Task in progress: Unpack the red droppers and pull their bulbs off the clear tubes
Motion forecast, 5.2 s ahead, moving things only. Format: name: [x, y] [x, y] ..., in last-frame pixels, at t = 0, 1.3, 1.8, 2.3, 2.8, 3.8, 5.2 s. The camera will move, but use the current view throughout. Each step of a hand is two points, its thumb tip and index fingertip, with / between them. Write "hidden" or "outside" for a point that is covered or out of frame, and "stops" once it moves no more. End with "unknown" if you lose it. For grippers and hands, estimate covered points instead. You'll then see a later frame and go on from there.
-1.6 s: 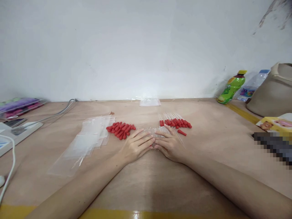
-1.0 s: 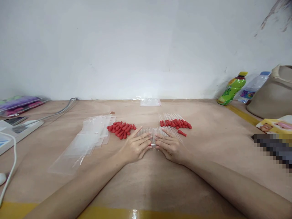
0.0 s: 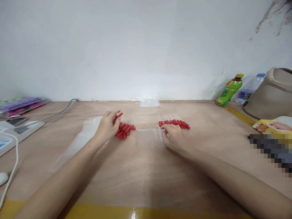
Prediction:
red rubber bulb: hidden [179, 121] [176, 118] [156, 142] [154, 148] [158, 148] [178, 130]
clear dropper tube: hidden hidden [169, 113] [148, 141] [150, 147] [151, 147] [137, 134]
left hand: [120, 118]/[121, 112] [149, 148]/[151, 145] [145, 143]/[148, 140] [145, 143]/[149, 139] [147, 148]/[150, 145] [144, 147]/[147, 146] [145, 151]/[143, 136]
right hand: [164, 131]/[161, 131] [174, 120]/[176, 120] [177, 118]/[177, 121] [159, 142]/[158, 143] [155, 148]/[153, 146] [162, 148]/[158, 145] [179, 128]/[178, 127]

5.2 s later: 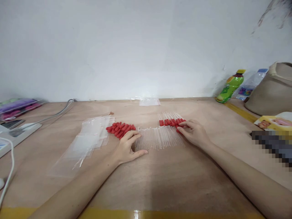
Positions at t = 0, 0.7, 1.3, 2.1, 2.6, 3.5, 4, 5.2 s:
red rubber bulb: hidden [178, 121] [162, 140] [158, 148] [163, 147] [188, 126] [186, 127] hidden
clear dropper tube: hidden hidden [153, 139] [154, 148] [152, 146] [138, 130] hidden hidden
left hand: [146, 151]/[144, 136] [143, 151]/[143, 137] [148, 144]/[152, 136] [151, 149]/[153, 148] [144, 147]/[148, 147] [137, 136]/[141, 135] [144, 146]/[143, 135] [139, 141]/[144, 130]
right hand: [180, 127]/[179, 125] [175, 120]/[174, 121] [169, 141]/[165, 139] [159, 150]/[156, 146] [167, 148]/[161, 144] [188, 128]/[188, 127] [186, 126]/[186, 128] [170, 127]/[171, 126]

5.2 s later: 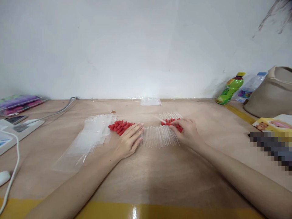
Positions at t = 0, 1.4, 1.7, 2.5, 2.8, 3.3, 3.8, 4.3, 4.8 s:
red rubber bulb: [168, 124] [160, 147] [163, 146] [188, 125] [185, 127] hidden hidden hidden hidden
clear dropper tube: [161, 120] [155, 146] [156, 146] [143, 131] hidden hidden hidden hidden hidden
red rubber bulb: hidden hidden hidden hidden hidden hidden [183, 122] [180, 124] [163, 141]
clear dropper tube: hidden hidden hidden hidden hidden hidden hidden [170, 120] [155, 141]
left hand: [141, 139]/[146, 129] [151, 148]/[154, 147] [148, 146]/[152, 145] [142, 136]/[147, 135] [147, 141]/[148, 134] [150, 150]/[150, 134] [148, 143]/[145, 127] [144, 137]/[148, 127] [152, 143]/[153, 139]
right hand: [171, 126]/[171, 126] [163, 147]/[158, 145] [168, 146]/[163, 143] [186, 126]/[187, 125] [183, 128]/[183, 128] [181, 124]/[180, 122] [180, 121]/[179, 122] [179, 125]/[176, 122] [162, 145]/[160, 136]

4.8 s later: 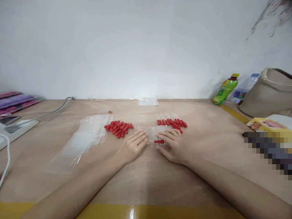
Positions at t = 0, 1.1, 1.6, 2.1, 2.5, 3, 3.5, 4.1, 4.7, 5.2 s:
red rubber bulb: [159, 142] [159, 147] [188, 124] [186, 125] [185, 126] hidden hidden hidden hidden hidden
clear dropper tube: [151, 142] [152, 147] [140, 126] [141, 130] hidden hidden hidden hidden hidden hidden
red rubber bulb: hidden hidden hidden hidden hidden [187, 123] [167, 123] [155, 143] [158, 146] [181, 124]
clear dropper tube: hidden hidden hidden hidden hidden [180, 118] [159, 121] [152, 143] [152, 144] [142, 129]
left hand: [148, 143]/[150, 139] [147, 149]/[151, 147] [133, 132]/[139, 126] [139, 135]/[145, 129] [146, 145]/[146, 132] [144, 146]/[143, 130] [141, 138]/[143, 127] [149, 144]/[151, 140] [147, 146]/[149, 145] [136, 133]/[141, 129]
right hand: [158, 146]/[156, 137] [163, 149]/[156, 146] [184, 124]/[185, 120] [185, 128]/[185, 127] [187, 124]/[186, 125] [186, 121]/[189, 124] [174, 125]/[172, 124] [156, 144]/[153, 138] [159, 146]/[155, 144] [183, 123]/[180, 120]

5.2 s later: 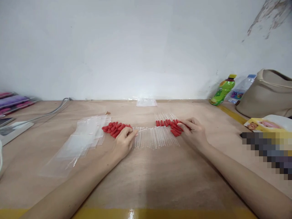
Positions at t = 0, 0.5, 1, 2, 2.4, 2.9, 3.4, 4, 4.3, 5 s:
red rubber bulb: [180, 125] [187, 123] [185, 127] hidden hidden hidden hidden hidden hidden hidden
red rubber bulb: hidden hidden hidden [187, 117] [158, 141] [155, 146] [155, 148] [163, 144] [186, 125] [188, 122]
clear dropper tube: hidden hidden hidden [179, 108] [149, 140] [150, 145] [150, 147] [146, 143] [136, 129] [141, 131]
left hand: [135, 135]/[139, 130] [139, 137]/[146, 131] [147, 147]/[148, 132] [145, 141]/[141, 124] [144, 142]/[149, 136] [147, 146]/[150, 143] [146, 148]/[148, 147] [140, 145]/[143, 144] [133, 134]/[139, 128] [140, 137]/[145, 133]
right hand: [181, 124]/[179, 121] [189, 124]/[191, 123] [183, 127]/[186, 126] [188, 119]/[188, 118] [160, 141]/[159, 142] [155, 146]/[153, 143] [157, 149]/[153, 146] [166, 145]/[160, 142] [180, 127]/[180, 121] [188, 124]/[187, 123]

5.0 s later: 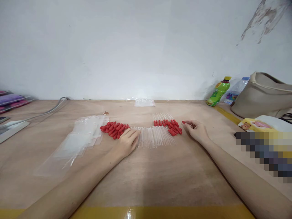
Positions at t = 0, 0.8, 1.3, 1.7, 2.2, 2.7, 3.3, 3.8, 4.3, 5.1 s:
red rubber bulb: hidden hidden [178, 123] [179, 118] [152, 140] [151, 145] [152, 147] [169, 136] [186, 120] [186, 126]
clear dropper tube: hidden hidden [172, 117] [173, 111] [145, 140] [148, 145] [147, 147] [134, 135] [132, 127] [133, 135]
left hand: [137, 136]/[142, 133] [142, 141]/[143, 133] [142, 141]/[143, 135] [141, 140]/[144, 132] [141, 141]/[146, 136] [144, 146]/[149, 141] [144, 148]/[146, 147] [130, 137]/[133, 134] [127, 133]/[130, 131] [135, 140]/[136, 134]
right hand: [185, 124]/[183, 123] [183, 123]/[183, 125] [176, 123]/[177, 124] [181, 118]/[180, 120] [158, 141]/[156, 140] [151, 146]/[148, 143] [154, 149]/[149, 146] [168, 137]/[164, 134] [187, 122]/[188, 118] [183, 125]/[183, 126]

